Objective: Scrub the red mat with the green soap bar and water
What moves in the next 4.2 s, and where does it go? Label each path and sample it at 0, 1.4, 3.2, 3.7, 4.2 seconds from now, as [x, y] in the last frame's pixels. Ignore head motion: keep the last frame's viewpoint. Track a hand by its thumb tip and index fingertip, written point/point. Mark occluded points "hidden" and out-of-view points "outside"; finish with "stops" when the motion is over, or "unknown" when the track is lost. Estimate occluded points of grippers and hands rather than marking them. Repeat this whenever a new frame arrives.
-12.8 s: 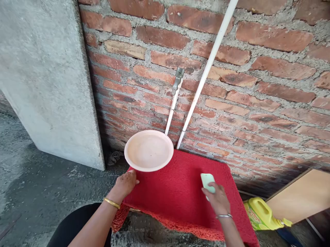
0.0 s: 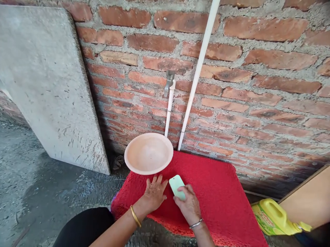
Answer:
pale green soap-shaped scrub brush: [178, 188] [172, 197] [230, 226] [183, 209] [218, 213]
left hand: [164, 198]/[166, 181] [158, 204]/[159, 180] [157, 203]/[159, 180] [160, 206]/[160, 180] [143, 190]/[149, 178]
right hand: [179, 195]/[180, 191] [173, 210]/[172, 200] [227, 234]/[229, 230] [182, 219]/[183, 212] [212, 218]/[214, 215]

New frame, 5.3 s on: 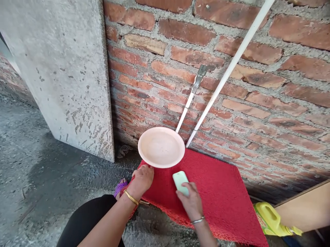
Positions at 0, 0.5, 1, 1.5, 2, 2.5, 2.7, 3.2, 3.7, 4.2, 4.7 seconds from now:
pale green soap-shaped scrub brush: [181, 184] [187, 181] [259, 214] [218, 192] [224, 187] [233, 186] [259, 201] [187, 167] [247, 188] [185, 153] [246, 176]
left hand: [153, 174]/[150, 171] [171, 180]/[175, 173] [177, 185]/[177, 174] stops
right hand: [180, 192]/[181, 188] [186, 188]/[186, 184] [249, 211]/[252, 212] [217, 198]/[216, 194] [220, 191]/[220, 189] [231, 190]/[231, 189] [251, 197]/[253, 199] [186, 173]/[187, 168] [241, 186]/[243, 188] [185, 158]/[186, 155] [243, 175]/[244, 178]

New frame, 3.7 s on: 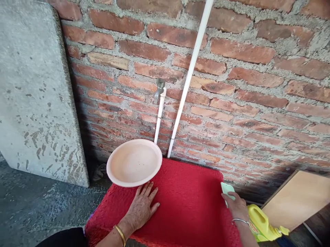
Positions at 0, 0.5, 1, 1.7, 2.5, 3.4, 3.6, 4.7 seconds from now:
pale green soap-shaped scrub brush: [228, 193] [166, 163] [227, 179] [181, 160] [171, 172] [206, 183] [177, 178] [165, 180]
right hand: [223, 192]/[225, 193] [165, 170]/[167, 166] [224, 178]/[225, 181] [183, 163]/[182, 164] [169, 177]/[171, 174] [203, 185]/[204, 185] [174, 182]/[176, 180] [164, 179]/[165, 176]

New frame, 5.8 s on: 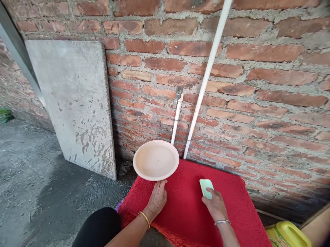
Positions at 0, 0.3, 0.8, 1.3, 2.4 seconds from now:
pale green soap-shaped scrub brush: [207, 189] [245, 209] [222, 206] [268, 228] hidden
left hand: [161, 190]/[166, 181] [160, 189]/[165, 182] [159, 188]/[163, 183] [159, 187]/[162, 184] [158, 187]/[160, 184]
right hand: [205, 196]/[205, 189] [239, 214]/[239, 209] [221, 212]/[221, 203] [259, 228]/[263, 224] unknown

